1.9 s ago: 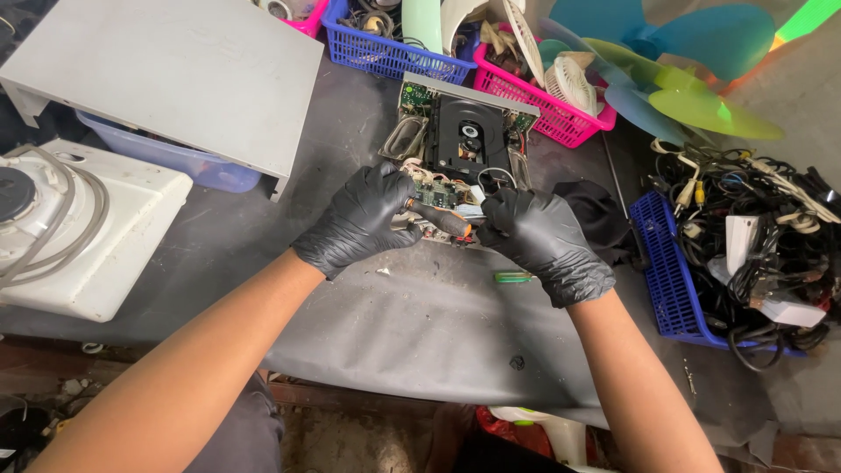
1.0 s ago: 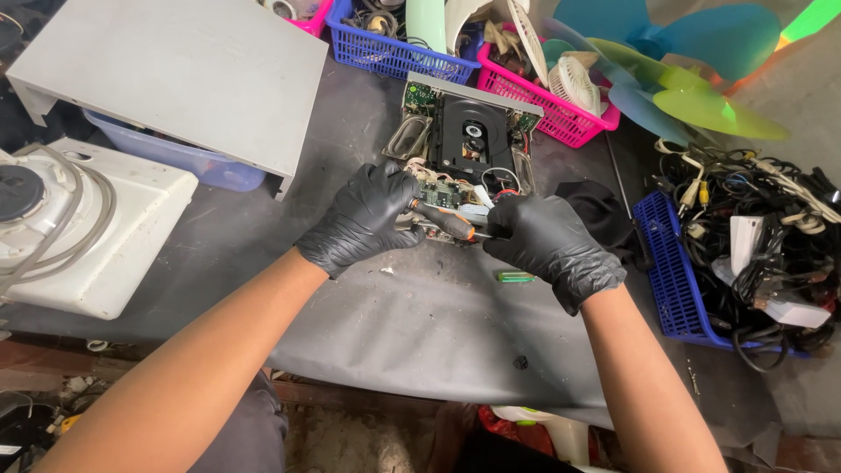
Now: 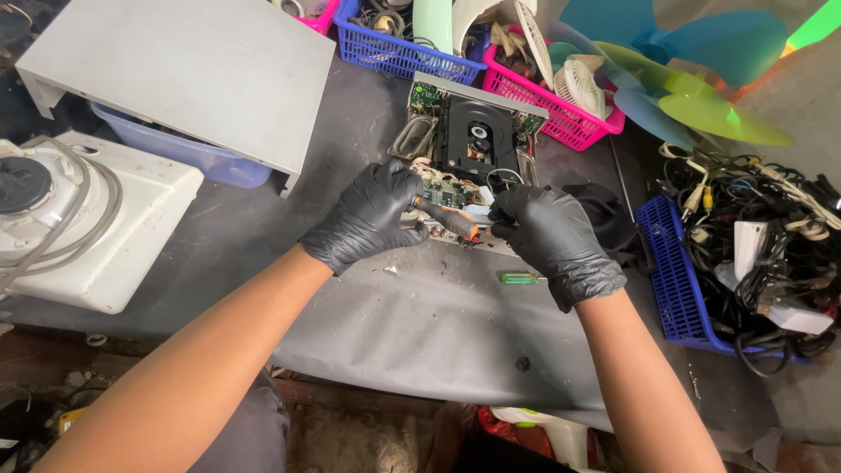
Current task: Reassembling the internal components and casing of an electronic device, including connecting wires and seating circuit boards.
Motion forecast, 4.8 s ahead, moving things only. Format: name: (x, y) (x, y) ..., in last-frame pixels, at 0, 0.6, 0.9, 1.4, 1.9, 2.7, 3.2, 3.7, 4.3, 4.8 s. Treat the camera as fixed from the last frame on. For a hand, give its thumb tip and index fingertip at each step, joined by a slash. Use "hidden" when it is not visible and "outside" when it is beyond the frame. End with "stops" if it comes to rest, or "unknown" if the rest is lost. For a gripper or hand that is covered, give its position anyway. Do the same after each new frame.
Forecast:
orange and black screwdriver: (445, 218) (439, 209) (440, 208) (439, 207) (444, 185) (472, 179) (475, 177) (471, 178) hidden hidden
thin silver metal rod: (478, 225) (450, 238) (450, 237) (449, 227) stops
silver rear panel with ports: (473, 242) (453, 233) (455, 233) (456, 233) (452, 228) (454, 226) (457, 225) (454, 225) (451, 225) (430, 226)
left hand: (422, 227)/(416, 199) (418, 219)/(408, 189) (420, 219)/(412, 187) (419, 218)/(409, 188) (424, 214)/(416, 168) (423, 222)/(431, 184) (431, 224)/(437, 178) (430, 223)/(434, 183) (429, 225)/(435, 187) (427, 219)/(418, 197)
right hand: (488, 232)/(498, 217) (468, 266)/(476, 249) (474, 259)/(476, 246) (476, 230)/(495, 219) (413, 194)/(430, 164) (464, 177)/(484, 187) (460, 175)/(476, 180) (456, 178)/(469, 183) (432, 185)/(421, 175) (428, 194)/(427, 185)

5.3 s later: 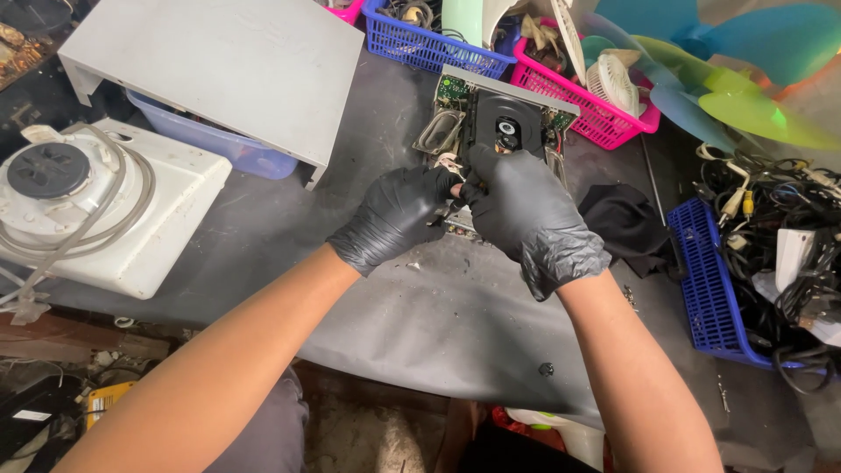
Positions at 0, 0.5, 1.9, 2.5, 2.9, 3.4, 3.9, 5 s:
silver rear panel with ports: (461, 223) (474, 230) (504, 236) (498, 231) (492, 229) (479, 222) (528, 247) (498, 228)
left hand: (451, 220)/(442, 198) (469, 224)/(445, 190) (461, 206)/(456, 201) (410, 223)/(413, 219) (435, 206)/(437, 174) (447, 217)/(456, 191) (513, 223)/(490, 204) (430, 220)/(440, 194)
right hand: (473, 190)/(479, 183) (454, 199)/(467, 194) (482, 185)/(491, 176) (491, 229)/(500, 187) (472, 238)/(485, 193) (478, 234)/(481, 206) (524, 231)/(525, 199) (486, 237)/(484, 197)

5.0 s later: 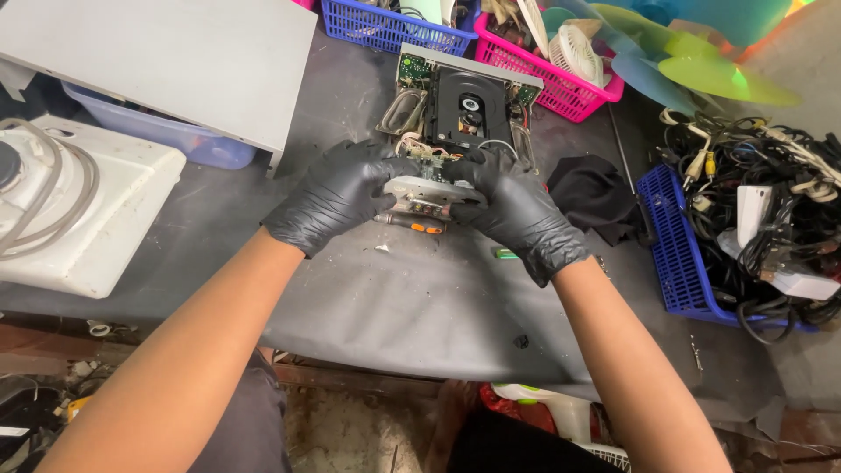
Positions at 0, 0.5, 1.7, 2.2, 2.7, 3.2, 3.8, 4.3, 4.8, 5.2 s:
thin silver metal rod: hidden hidden (480, 193) (477, 163) (413, 157) (358, 134) (334, 160) (345, 137) (408, 137) (475, 152)
silver rear panel with ports: (453, 198) (431, 193) (433, 197) (445, 206) (437, 203) (441, 202) (463, 202) (462, 203) (499, 212) (462, 201)
left hand: (394, 199)/(401, 173) (396, 200)/(380, 189) (398, 196)/(398, 175) (412, 193)/(402, 177) (415, 184)/(396, 197) (408, 170)/(398, 178) (368, 152)/(351, 111) (405, 149)/(393, 148) (404, 196)/(420, 114) (407, 198)/(418, 159)
right hand: (449, 212)/(445, 172) (416, 211)/(415, 172) (440, 204)/(416, 174) (453, 182)/(448, 159) (431, 163)/(405, 71) (414, 189)/(404, 94) (403, 205)/(393, 148) (390, 195)/(392, 148) (408, 181)/(413, 163) (423, 171)/(426, 153)

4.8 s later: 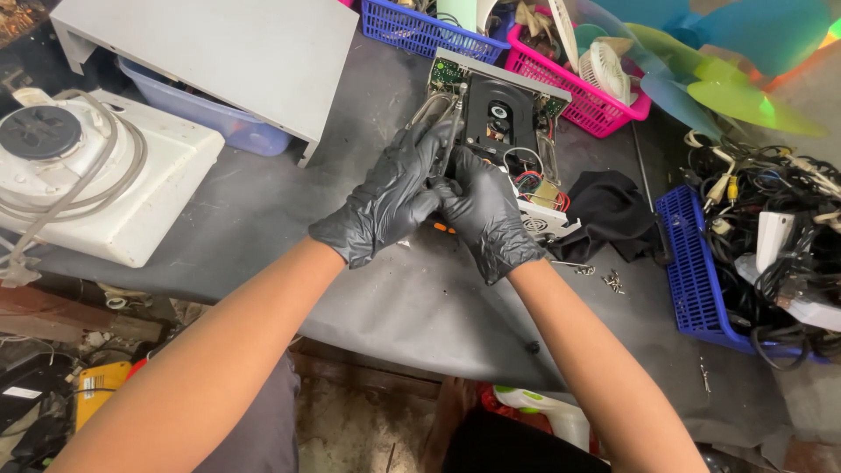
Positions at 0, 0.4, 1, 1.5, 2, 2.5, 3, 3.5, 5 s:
orange and black screwdriver: (438, 226) (438, 226) (438, 226) (438, 226) (438, 226) (438, 226) (438, 226) hidden (485, 167)
thin silver metal rod: (451, 138) (512, 157) (518, 194) (512, 194) (467, 196) (464, 201) hidden hidden (466, 203)
silver rear panel with ports: (526, 218) (490, 205) (493, 208) (493, 210) (485, 200) (486, 198) (479, 197) (495, 205) (477, 209)
left hand: (438, 194)/(462, 117) (436, 197)/(450, 161) (448, 196)/(457, 175) (439, 195)/(451, 179) (444, 202)/(454, 178) (462, 215)/(463, 174) (438, 194)/(454, 177) (419, 182)/(444, 167) (436, 197)/(444, 177)
right hand: (439, 181)/(445, 165) (455, 172)/(459, 155) (532, 170)/(545, 153) (541, 170)/(548, 145) (448, 201)/(476, 135) (477, 210)/(487, 145) (471, 211)/(473, 148) (425, 241)/(419, 217) (475, 181)/(481, 159)

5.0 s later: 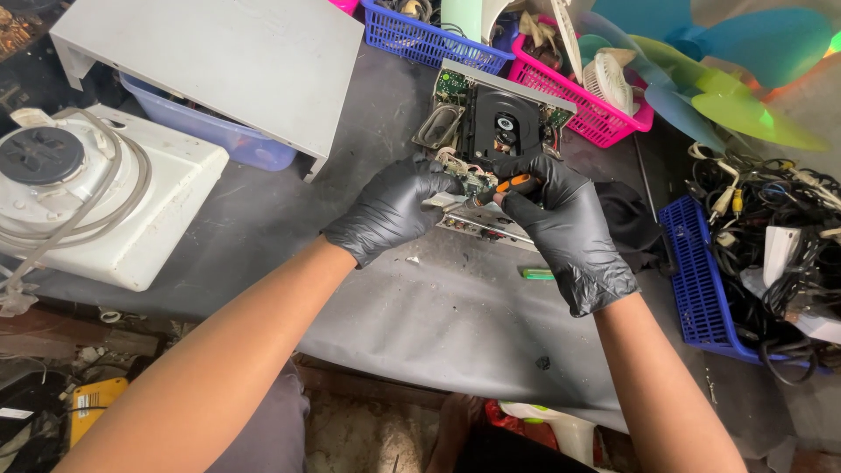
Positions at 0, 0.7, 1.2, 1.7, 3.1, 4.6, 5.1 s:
orange and black screwdriver: (503, 189) (499, 185) (483, 183) (470, 188) (481, 179) (492, 180) (511, 177)
left hand: (444, 211)/(452, 191) (446, 212)/(455, 190) (453, 222)/(466, 186) (456, 222)/(461, 189) (457, 219)/(445, 192) (450, 223)/(435, 193) (458, 222)/(452, 192)
right hand: (486, 198)/(493, 175) (487, 195)/(488, 172) (480, 185)/(472, 157) (464, 185)/(451, 170) (472, 185)/(482, 181) (477, 186)/(479, 186) (484, 179)/(488, 174)

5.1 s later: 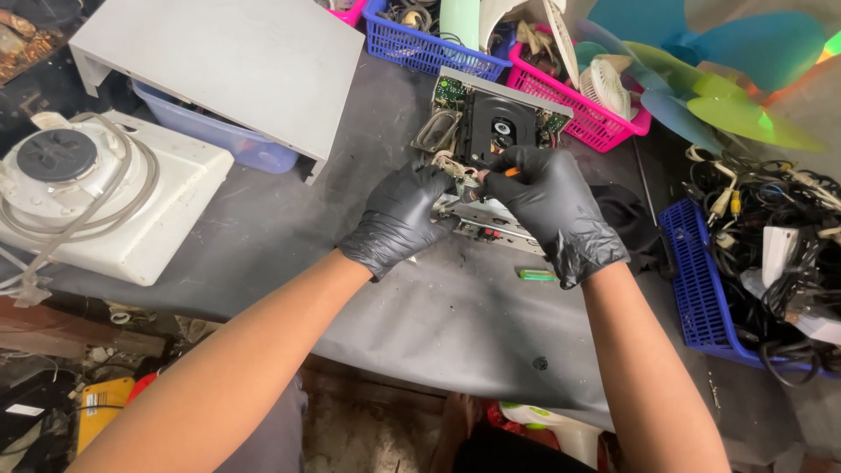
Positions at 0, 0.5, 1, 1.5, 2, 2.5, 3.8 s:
orange and black screwdriver: (502, 175) (463, 152) (391, 168) (390, 163) hidden hidden (397, 199)
silver rear panel with ports: (491, 222) (465, 213) (487, 218) (528, 226) (517, 226) (516, 227) (569, 237)
left hand: (453, 222)/(448, 193) (431, 176)/(424, 171) (384, 184)/(375, 195) (388, 182)/(377, 187) (395, 183)/(391, 164) (397, 170)/(397, 140) (478, 224)/(491, 179)
right hand: (477, 178)/(481, 174) (432, 149)/(441, 146) (406, 169)/(409, 139) (404, 196)/(402, 160) (421, 190)/(413, 153) (405, 202)/(411, 171) (476, 217)/(483, 179)

